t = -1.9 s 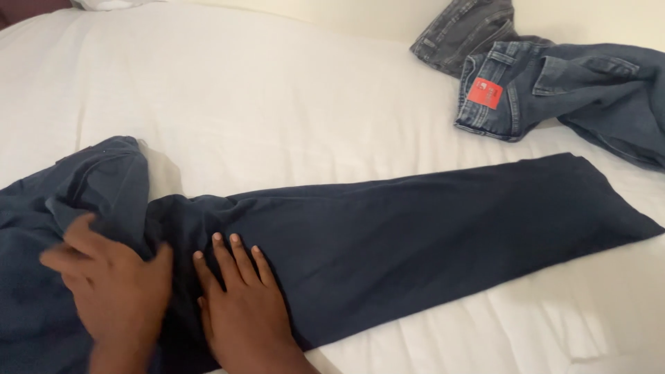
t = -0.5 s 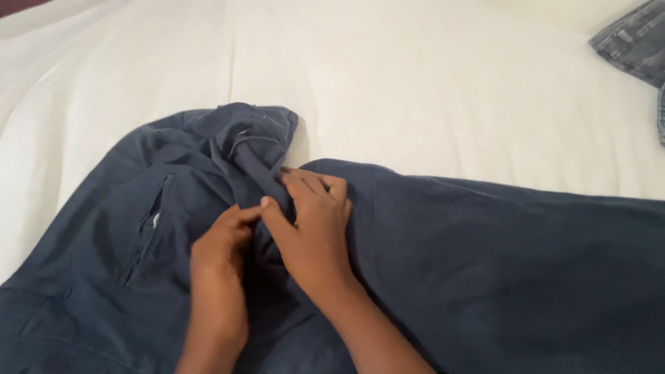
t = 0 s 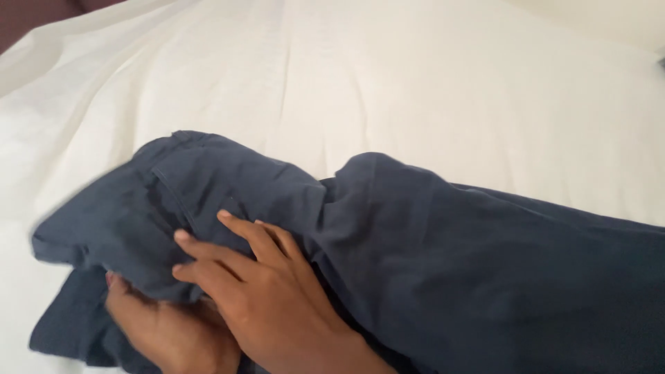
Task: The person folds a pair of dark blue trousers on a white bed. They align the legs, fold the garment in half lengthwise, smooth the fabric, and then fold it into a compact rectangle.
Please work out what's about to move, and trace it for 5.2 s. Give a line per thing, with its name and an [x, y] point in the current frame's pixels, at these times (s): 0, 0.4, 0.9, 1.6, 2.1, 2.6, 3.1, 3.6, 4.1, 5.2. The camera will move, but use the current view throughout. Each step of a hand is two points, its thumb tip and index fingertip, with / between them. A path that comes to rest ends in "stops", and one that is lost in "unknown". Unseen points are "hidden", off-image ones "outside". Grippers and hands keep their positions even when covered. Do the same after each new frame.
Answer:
dark blue trousers: [416, 270] [393, 267] [382, 267] [399, 261] [382, 254] [381, 236] [368, 236] [376, 235] [362, 239] [363, 241]
left hand: [116, 270]/[146, 228] [94, 255]/[101, 249] [39, 275]/outside [158, 230]/[133, 214] [151, 226]/[133, 196] [138, 242]/[75, 224] [98, 265]/[62, 226] [124, 261]/[74, 233] [29, 280]/outside [273, 292]/[273, 275]
right hand: [205, 292]/[182, 269] [169, 316]/[142, 279] [200, 307]/[168, 276] [192, 190]/[216, 159] [202, 161]/[212, 126] [168, 310]/[156, 253] [173, 292]/[175, 265] [150, 262]/[155, 248] [136, 322]/[115, 293] [334, 293]/[339, 263]

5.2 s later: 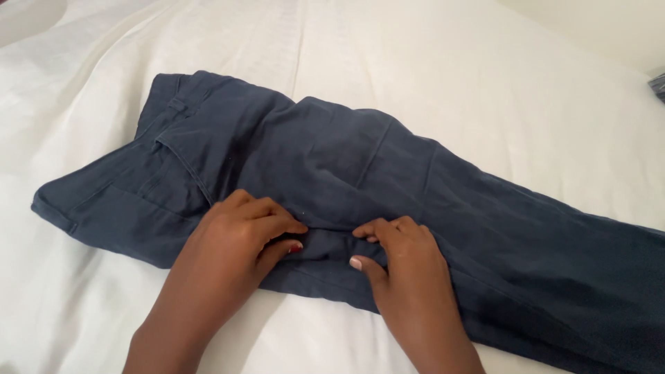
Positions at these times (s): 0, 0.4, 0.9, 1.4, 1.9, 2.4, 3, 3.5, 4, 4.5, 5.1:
left hand: [296, 249]/[296, 234] [288, 234]/[289, 229] [292, 246]/[297, 227] [294, 238]/[289, 230] [281, 244]/[283, 227] [289, 259]/[286, 230] [264, 267]/[292, 255] [284, 289]/[298, 271] [299, 292]/[302, 274] [192, 197]/[207, 180] [98, 218]/[24, 231]
right hand: [350, 259]/[357, 232] [358, 253]/[367, 236] [388, 245]/[375, 243] [356, 276]/[360, 249] [351, 282]/[358, 259] [347, 274]/[352, 246] [375, 308]/[349, 282] [363, 308]/[356, 286] [340, 301]/[345, 287] [269, 298]/[266, 264] [213, 253]/[213, 225]

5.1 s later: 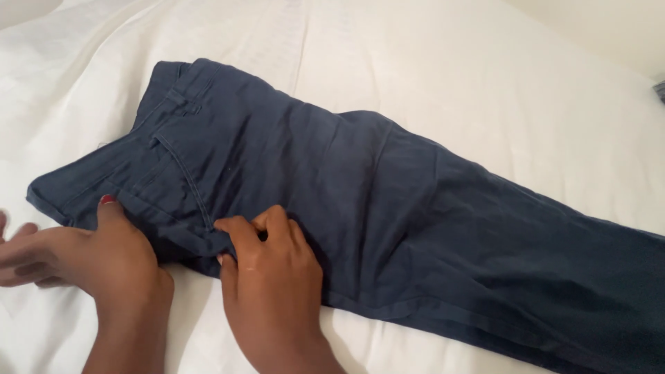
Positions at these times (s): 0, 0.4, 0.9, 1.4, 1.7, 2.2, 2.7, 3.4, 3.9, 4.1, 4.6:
left hand: [104, 218]/[30, 231] [102, 221]/[26, 218] [81, 228]/[47, 177] [92, 221]/[38, 185] [72, 218]/outside [67, 177]/[106, 170] [41, 204]/[84, 180] [249, 200]/[229, 156] [233, 98]/[203, 73] [227, 93]/[196, 65] [208, 76]/[176, 43]
right hand: [222, 258]/[223, 229] [228, 262]/[221, 237] [205, 263]/[225, 234] [215, 276]/[199, 262] [204, 267]/[202, 252] [207, 253]/[199, 236] [240, 265]/[192, 254] [298, 234]/[307, 191] [306, 200]/[312, 165] [302, 203]/[310, 166] [292, 218]/[267, 177]

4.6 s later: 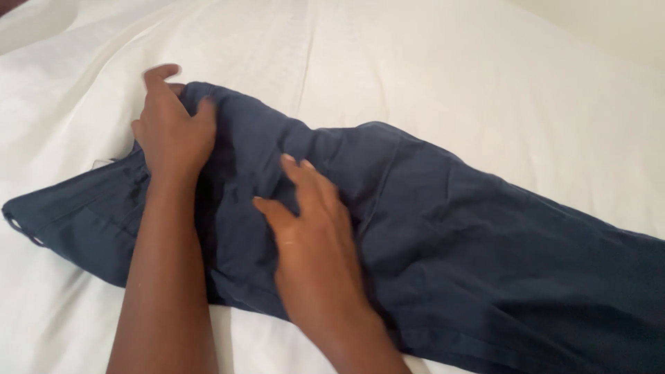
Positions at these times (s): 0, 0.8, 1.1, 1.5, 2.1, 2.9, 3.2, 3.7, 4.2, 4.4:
dark blue trousers: [379, 231] [375, 234] [374, 227] [367, 221] [368, 226] [378, 241] [401, 253] [432, 271] [428, 269] [423, 271]
left hand: [207, 100]/[175, 71] [199, 97]/[171, 96] [170, 82]/[163, 101] [152, 87]/[163, 106] [165, 87]/[159, 102] [154, 91]/[148, 116] [257, 121]/[263, 122] [358, 185]/[332, 140] [366, 191]/[334, 142] [353, 190]/[321, 140]
right hand: [290, 236]/[262, 197] [216, 195]/[217, 154] [212, 197]/[206, 165] [207, 199]/[200, 170] [208, 202]/[202, 172] [301, 211]/[307, 176] [362, 191]/[368, 160] [389, 168]/[385, 155] [371, 169]/[386, 155] [378, 163]/[391, 157]

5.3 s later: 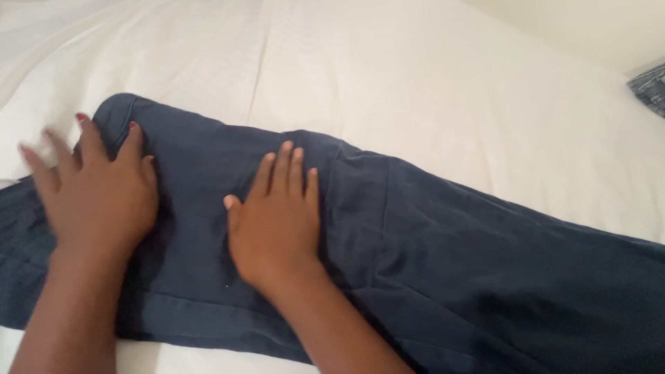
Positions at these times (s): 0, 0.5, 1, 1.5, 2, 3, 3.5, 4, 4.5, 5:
dark blue trousers: [338, 252] [342, 252] [338, 257] [333, 248] [325, 240] [333, 236] [335, 237] [328, 241] [318, 242] [320, 238]
left hand: [147, 160]/[127, 124] [204, 156]/[191, 116] [237, 223]/[238, 203] [227, 251]/[230, 229] [250, 302]/[243, 284] [229, 326]/[252, 318] [255, 353]/[255, 328] [206, 251]/[205, 195] [94, 234]/[105, 213] [53, 230]/[49, 213]
right hand: [231, 194]/[277, 151] [239, 217]/[274, 166] [242, 308]/[242, 296] [251, 343]/[247, 284] [262, 302]/[272, 292] [310, 337]/[298, 327] [315, 350]/[300, 339] [219, 305]/[212, 258] [159, 307]/[196, 239] [149, 344]/[135, 275]

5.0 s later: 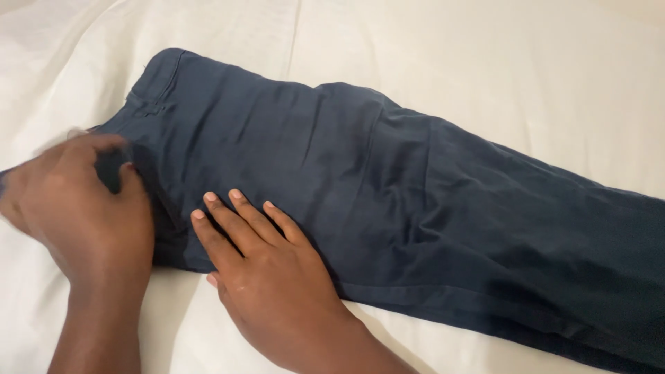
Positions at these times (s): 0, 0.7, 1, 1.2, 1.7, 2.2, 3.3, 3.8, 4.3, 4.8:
dark blue trousers: [369, 199] [378, 198] [367, 197] [376, 200] [411, 207] [407, 208] [387, 214] [388, 216] [383, 220] [390, 225]
left hand: [123, 173]/[120, 156] [81, 175]/[63, 151] [204, 157]/[208, 138] [215, 167]/[202, 126] [252, 173]/[254, 134] [306, 186]/[261, 135] [238, 114]/[225, 80] [241, 114]/[224, 82] [303, 139]/[286, 102] [277, 135]/[258, 99]
right hand: [213, 280]/[201, 216] [219, 272]/[202, 241] [213, 259]/[208, 217] [241, 242]/[257, 190] [351, 196]/[365, 151] [360, 180]/[382, 138] [299, 207]/[307, 162] [301, 208]/[309, 164] [318, 204]/[347, 154] [367, 200]/[401, 156]

